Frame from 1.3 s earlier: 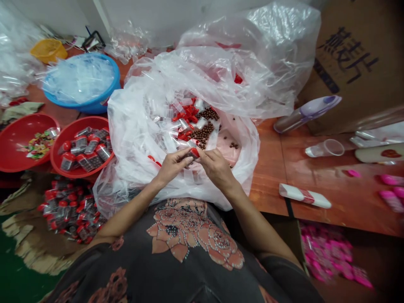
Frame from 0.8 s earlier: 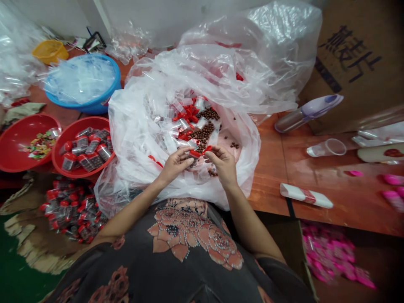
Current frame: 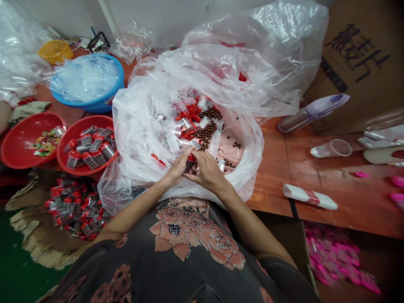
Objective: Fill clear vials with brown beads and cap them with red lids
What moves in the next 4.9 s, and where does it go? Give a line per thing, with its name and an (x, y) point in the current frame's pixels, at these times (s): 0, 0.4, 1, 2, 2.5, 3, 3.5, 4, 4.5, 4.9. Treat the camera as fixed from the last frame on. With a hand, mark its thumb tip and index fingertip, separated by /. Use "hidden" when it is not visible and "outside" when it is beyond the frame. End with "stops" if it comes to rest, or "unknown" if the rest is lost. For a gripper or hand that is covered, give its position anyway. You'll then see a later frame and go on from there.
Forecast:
clear vial of brown beads: (191, 167) (180, 172) (87, 134) hidden hidden hidden hidden hidden hidden hidden
red lid: (191, 158) (179, 163) hidden hidden hidden hidden hidden hidden hidden hidden
clear vial of brown beads: hidden hidden hidden (193, 134) (194, 134) (184, 136) (170, 137) (182, 148) (193, 154) (191, 155)
red lid: hidden hidden hidden hidden hidden hidden hidden (204, 138) (198, 145) (196, 148)
left hand: (191, 146)/(199, 148) (179, 152)/(187, 150) (99, 127)/(96, 120) (189, 135)/(194, 136) (193, 137)/(194, 130) (182, 138)/(184, 132) (173, 138)/(172, 133) (186, 150)/(187, 145) (194, 157)/(197, 149) (193, 159)/(197, 150)
right hand: (186, 171)/(188, 150) (173, 180)/(177, 161) (197, 145)/(197, 139) (201, 137)/(196, 133) (192, 138)/(194, 131) (204, 136)/(199, 132) (191, 143)/(188, 141) (203, 142)/(202, 132) (205, 142)/(208, 139) (201, 153)/(196, 148)

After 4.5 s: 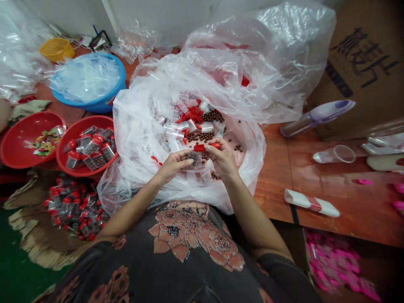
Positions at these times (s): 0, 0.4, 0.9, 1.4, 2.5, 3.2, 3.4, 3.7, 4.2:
clear vial of brown beads: (194, 157) (192, 159) (192, 159) (196, 160) (181, 161) (188, 165) (191, 166) (187, 158) (187, 157)
red lid: (199, 148) (197, 152) (206, 151) (198, 151) (183, 151) (191, 156) (194, 159) (190, 149) (190, 147)
left hand: (195, 161)/(199, 153) (194, 163)/(198, 154) (194, 165)/(199, 153) (195, 162)/(199, 151) (178, 142)/(191, 144) (184, 144)/(198, 157) (186, 143)/(196, 163) (183, 136)/(201, 145) (183, 135)/(201, 142)
right hand: (206, 145)/(209, 143) (203, 157)/(197, 151) (207, 154)/(203, 148) (193, 168)/(193, 146) (204, 143)/(200, 142) (194, 148)/(195, 144) (191, 154)/(189, 149) (210, 143)/(204, 138) (205, 142)/(202, 142)

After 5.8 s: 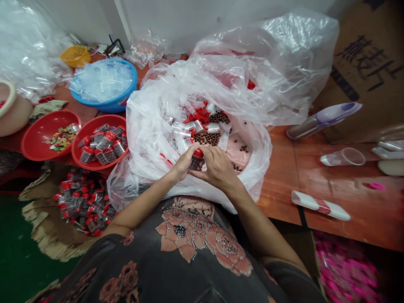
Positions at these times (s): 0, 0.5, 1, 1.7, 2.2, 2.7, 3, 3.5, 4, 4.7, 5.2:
clear vial of brown beads: (196, 162) (124, 132) hidden hidden hidden hidden hidden hidden hidden hidden hidden
red lid: (198, 153) (124, 122) hidden hidden hidden hidden hidden hidden hidden hidden hidden
clear vial of brown beads: hidden hidden hidden hidden hidden hidden (200, 142) (201, 133) (201, 139) stops
left hand: (197, 142)/(202, 155) (114, 116)/(128, 117) (178, 138)/(182, 135) (197, 143)/(197, 141) (196, 140)/(198, 142) (196, 140)/(200, 142) (195, 140)/(201, 138) (203, 137)/(203, 131) (202, 143)/(204, 139) (204, 146)/(207, 136) (201, 146)/(206, 136)
right hand: (191, 168)/(195, 147) (205, 154)/(202, 148) (207, 157)/(204, 148) (213, 142)/(209, 137) (219, 140)/(211, 134) (213, 141)/(206, 139) (205, 142)/(197, 138) (201, 139)/(201, 129) (210, 137)/(204, 134) (210, 141)/(207, 137) (210, 140)/(202, 131)

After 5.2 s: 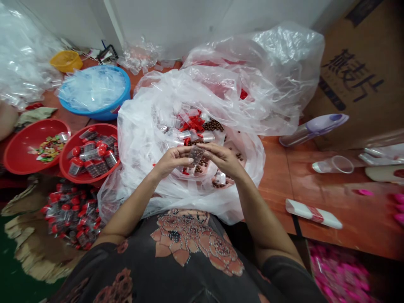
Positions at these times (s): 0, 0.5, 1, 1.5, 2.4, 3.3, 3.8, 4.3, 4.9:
clear vial of brown beads: (196, 154) (183, 150) (177, 143) (189, 153) (196, 170) (200, 172) (200, 173) (195, 174) (187, 169)
red lid: hidden hidden (195, 124) (201, 143) (203, 165) (204, 165) (204, 163) (196, 164) (190, 160)
left hand: (194, 161)/(199, 148) (186, 155)/(187, 146) (181, 150)/(181, 140) (193, 157)/(195, 149) (200, 176)/(204, 167) (204, 177)/(208, 170) (201, 163)/(207, 162) (195, 156)/(205, 162) (186, 146)/(201, 155)
right hand: (204, 153)/(196, 144) (210, 140)/(207, 137) (197, 130)/(194, 121) (202, 146)/(198, 140) (207, 163)/(207, 161) (206, 170)/(200, 161) (195, 181)/(199, 159) (192, 182)/(195, 161) (194, 164)/(193, 151)

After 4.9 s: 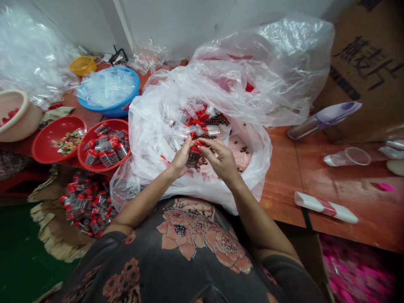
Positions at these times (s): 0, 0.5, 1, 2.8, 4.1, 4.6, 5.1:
clear vial of brown beads: (193, 157) (190, 160) (147, 146) hidden hidden hidden hidden
red lid: (196, 149) (190, 150) (146, 138) hidden hidden hidden hidden
small white teacup: hidden hidden hidden outside (6, 297) outside hidden
left hand: (191, 135)/(206, 144) (192, 139)/(199, 149) (139, 130)/(150, 132) (62, 302)/(79, 283) outside/(32, 284) outside/(21, 302) outside
right hand: (200, 150)/(198, 139) (186, 168)/(189, 148) (177, 165)/(173, 146) (120, 249)/(107, 242) outside outside unknown

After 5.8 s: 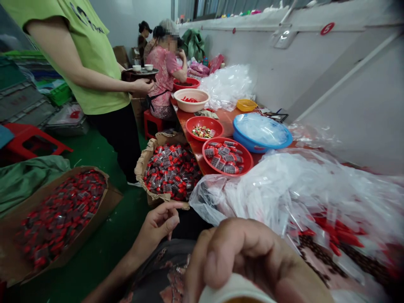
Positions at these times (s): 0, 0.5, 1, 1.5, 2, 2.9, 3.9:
small white teacup: hidden hidden hidden (161, 154) (149, 128) (149, 122) (149, 122)

